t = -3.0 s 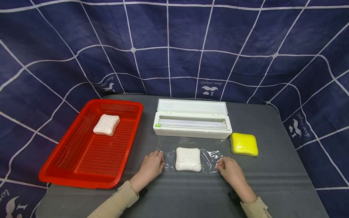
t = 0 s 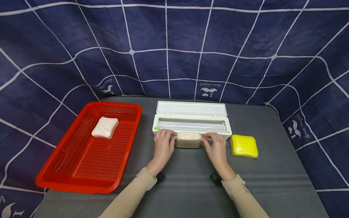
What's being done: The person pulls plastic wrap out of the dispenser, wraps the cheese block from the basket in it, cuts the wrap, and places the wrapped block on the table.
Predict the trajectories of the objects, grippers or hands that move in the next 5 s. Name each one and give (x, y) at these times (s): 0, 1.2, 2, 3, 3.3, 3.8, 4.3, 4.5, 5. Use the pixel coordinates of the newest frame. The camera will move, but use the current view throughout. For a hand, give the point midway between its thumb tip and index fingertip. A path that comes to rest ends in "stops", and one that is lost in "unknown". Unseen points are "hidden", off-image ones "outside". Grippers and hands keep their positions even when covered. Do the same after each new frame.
white speckled cheese block: (189, 140) (187, 150) (187, 167) (185, 163) stops
clear plastic wrap sheet: (189, 137) (189, 143) (189, 151) stops
left hand: (174, 137) (173, 153) (170, 177) (152, 137) (154, 133) stops
right hand: (201, 140) (200, 155) (199, 174) (227, 136) (224, 134) (226, 132) (226, 135) stops

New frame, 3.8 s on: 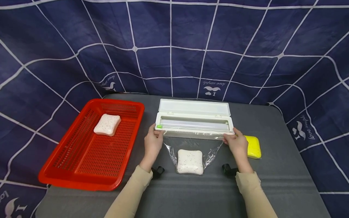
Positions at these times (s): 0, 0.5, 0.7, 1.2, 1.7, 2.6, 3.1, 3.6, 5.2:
green slide cutter: (160, 126) (160, 126) (160, 126) (160, 126) (160, 126) (160, 126) (159, 127) (160, 127) (231, 132)
right hand: (230, 132) (229, 135) (229, 135) (229, 137) (230, 137) (160, 124) (157, 128) (160, 127) (231, 132)

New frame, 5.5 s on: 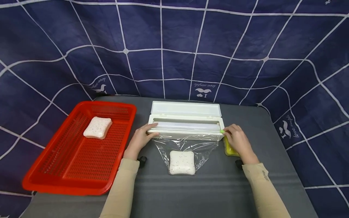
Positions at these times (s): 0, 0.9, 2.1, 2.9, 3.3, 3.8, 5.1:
clear plastic wrap sheet: (185, 149) (185, 151) (187, 161) stops
left hand: (155, 129) (154, 135) (148, 169) (143, 176) (143, 175) (155, 164) (172, 159)
right hand: (224, 133) (218, 132) (223, 172) (216, 180) (216, 177) unknown

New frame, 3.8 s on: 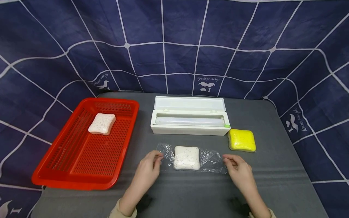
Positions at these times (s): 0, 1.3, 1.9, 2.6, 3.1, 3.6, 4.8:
white speckled cheese block: (187, 158) (186, 158) (187, 158) (188, 147) (186, 158) (186, 161) (187, 162)
clear plastic wrap sheet: (189, 159) (188, 159) (187, 158) (188, 146) (187, 156) (186, 161) (188, 162)
left hand: (159, 160) (176, 155) (172, 155) (171, 147) (167, 152) (170, 151) (169, 158)

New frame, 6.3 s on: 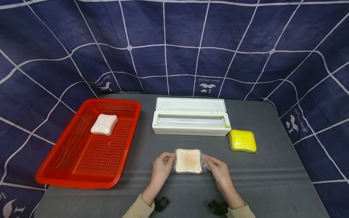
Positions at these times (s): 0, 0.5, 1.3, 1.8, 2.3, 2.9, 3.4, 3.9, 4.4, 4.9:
left hand: (172, 158) (173, 159) (173, 159) (170, 156) (179, 155) (191, 167) (186, 163) (171, 151) (175, 153) (174, 152)
right hand: (205, 159) (199, 158) (189, 164) (197, 162) (195, 164) (194, 165) (194, 165) (195, 160) (192, 156) (193, 159)

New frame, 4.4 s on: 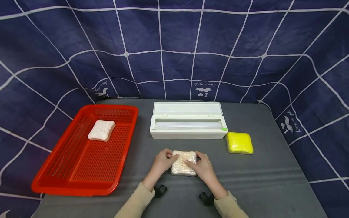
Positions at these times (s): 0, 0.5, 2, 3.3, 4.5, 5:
white speckled cheese block: (184, 163) (184, 163) (186, 164) (198, 164) (246, 163) (244, 164)
clear plastic wrap sheet: (184, 163) (184, 163) (186, 164) (198, 164) (246, 163) (244, 164)
left hand: (173, 156) (172, 155) (175, 177) (158, 156) (160, 144) (156, 130)
right hand: (190, 159) (191, 162) (193, 172) (202, 165) (252, 166) (240, 150)

